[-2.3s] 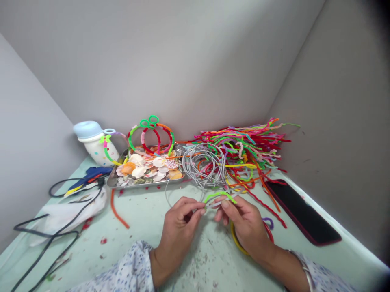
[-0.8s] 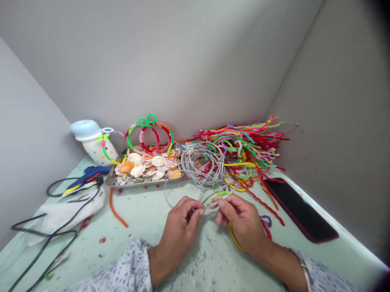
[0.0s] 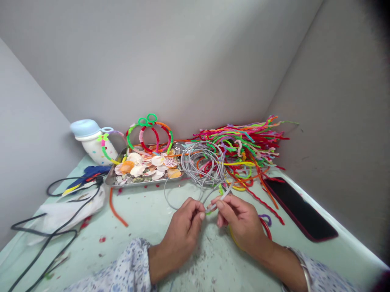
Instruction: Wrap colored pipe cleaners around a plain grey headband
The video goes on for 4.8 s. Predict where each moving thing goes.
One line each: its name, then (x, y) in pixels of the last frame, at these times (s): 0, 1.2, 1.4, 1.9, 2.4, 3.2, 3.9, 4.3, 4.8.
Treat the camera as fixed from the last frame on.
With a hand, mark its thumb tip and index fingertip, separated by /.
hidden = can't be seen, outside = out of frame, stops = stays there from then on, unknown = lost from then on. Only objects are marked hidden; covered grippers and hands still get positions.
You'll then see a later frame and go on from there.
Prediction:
grey wire headband: (223, 195) (224, 195) (224, 195) (215, 191) (216, 191) (226, 199) stops
lime green pipe cleaner: (214, 206) (215, 208) (213, 209) (212, 202) (215, 212) (220, 224) (222, 219) (223, 215) (216, 215)
left hand: (204, 212)/(204, 220) (205, 213)/(208, 218) (204, 210)/(206, 215) (202, 206)/(202, 210) (203, 206)/(203, 213) (210, 215)/(209, 226) (210, 213)/(210, 222) (209, 215)/(210, 221) (210, 215)/(206, 218)

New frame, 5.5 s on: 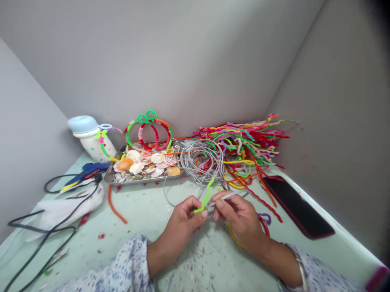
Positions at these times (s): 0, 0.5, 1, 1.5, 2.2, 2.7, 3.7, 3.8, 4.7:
lime green pipe cleaner: (206, 199) (205, 195) (205, 192) (206, 192) (206, 193) (207, 193) (208, 190) (208, 190) (214, 210)
left hand: (211, 211)/(202, 215) (209, 209)/(202, 213) (207, 207)/(202, 214) (207, 205)/(203, 214) (204, 203)/(203, 215) (206, 204)/(203, 217) (202, 207)/(206, 204) (201, 207)/(207, 204) (201, 208)/(206, 209)

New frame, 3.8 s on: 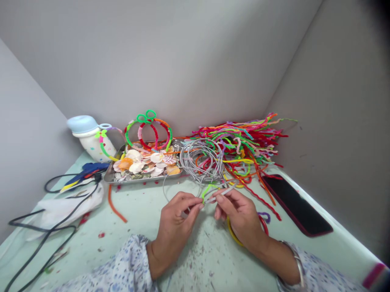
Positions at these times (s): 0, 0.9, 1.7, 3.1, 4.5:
grey wire headband: (223, 193) (222, 191) (223, 190) (220, 189) (228, 201)
lime green pipe cleaner: (207, 189) (213, 208) (217, 222) (208, 217) (213, 235)
left hand: (201, 205)/(206, 203) (200, 207)/(206, 208) (203, 206)/(206, 211) (200, 201)/(198, 208) (205, 211)/(205, 215)
right hand: (216, 195)/(213, 200) (215, 197)/(212, 202) (215, 196)/(213, 201) (207, 202)/(206, 205) (213, 211)/(213, 217)

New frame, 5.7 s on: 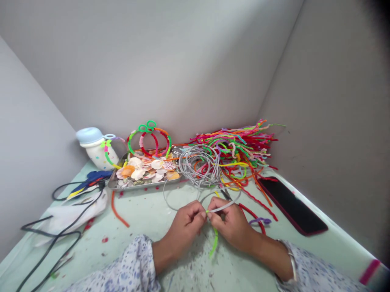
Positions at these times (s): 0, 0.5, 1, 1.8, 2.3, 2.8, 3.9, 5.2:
grey wire headband: (226, 206) (227, 208) (225, 207) (224, 199) stops
lime green pipe cleaner: (215, 236) (214, 235) (213, 232) (211, 229) (206, 234) (201, 234) (193, 228) (192, 204)
left hand: (205, 213)/(202, 224) (205, 212)/(201, 223) (203, 211)/(202, 220) (204, 210)/(204, 215) (204, 212)/(204, 219) (206, 217)/(207, 222) (203, 214)/(205, 219) (207, 210)/(201, 215)
right hand: (210, 215)/(212, 220) (209, 214)/(213, 222) (207, 213)/(211, 220) (208, 205)/(211, 216) (208, 207)/(209, 215) (208, 208)/(210, 220) (208, 208)/(210, 219) (208, 205)/(208, 212)

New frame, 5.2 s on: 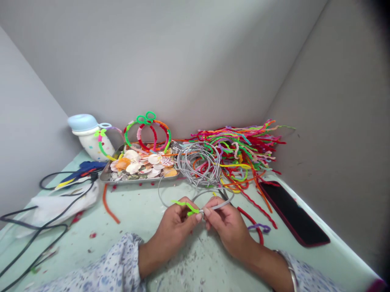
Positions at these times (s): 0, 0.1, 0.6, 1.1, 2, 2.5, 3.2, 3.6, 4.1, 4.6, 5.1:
lime green pipe cleaner: (188, 206) (188, 205) (189, 204) (190, 202) (193, 201) (194, 202) (198, 197) (198, 196) (197, 195) (198, 195) (200, 198)
left hand: (204, 214)/(197, 218) (204, 214)/(198, 218) (206, 213)/(200, 217) (204, 213)/(198, 218) (200, 209)/(195, 219) (202, 211)/(194, 221) (199, 211)/(196, 208) (197, 210)/(198, 210) (195, 210)/(200, 207) stops
right hand: (205, 208)/(205, 216) (205, 209)/(205, 217) (206, 209)/(206, 216) (205, 211)/(206, 220) (205, 211)/(205, 221) (203, 217)/(203, 224) (205, 208)/(206, 216) (208, 208)/(207, 214) (211, 205)/(209, 215) stops

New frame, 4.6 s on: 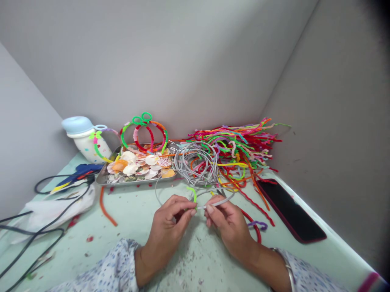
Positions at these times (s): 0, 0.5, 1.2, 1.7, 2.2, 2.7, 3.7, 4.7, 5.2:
grey wire headband: (219, 203) (220, 203) (220, 205) (221, 209) (245, 262) (232, 235) (234, 236) (221, 198) (223, 198)
lime green pipe cleaner: (195, 195) (197, 198) (199, 202) (197, 201) (211, 220) (203, 212) (209, 217) (204, 215) (208, 226)
left hand: (193, 211)/(198, 207) (193, 211)/(198, 208) (193, 211)/(197, 212) (188, 211)/(194, 211) (196, 241)/(209, 243) (191, 229)/(199, 230) (194, 228)/(200, 230) (198, 212)/(198, 213) (201, 215)/(200, 218)
right hand: (208, 205)/(206, 215) (207, 207)/(206, 217) (207, 209)/(207, 219) (208, 218)/(203, 213) (196, 215)/(186, 209) (208, 208)/(201, 195) (211, 210)/(204, 211) (216, 205)/(209, 206) (213, 203)/(211, 210)

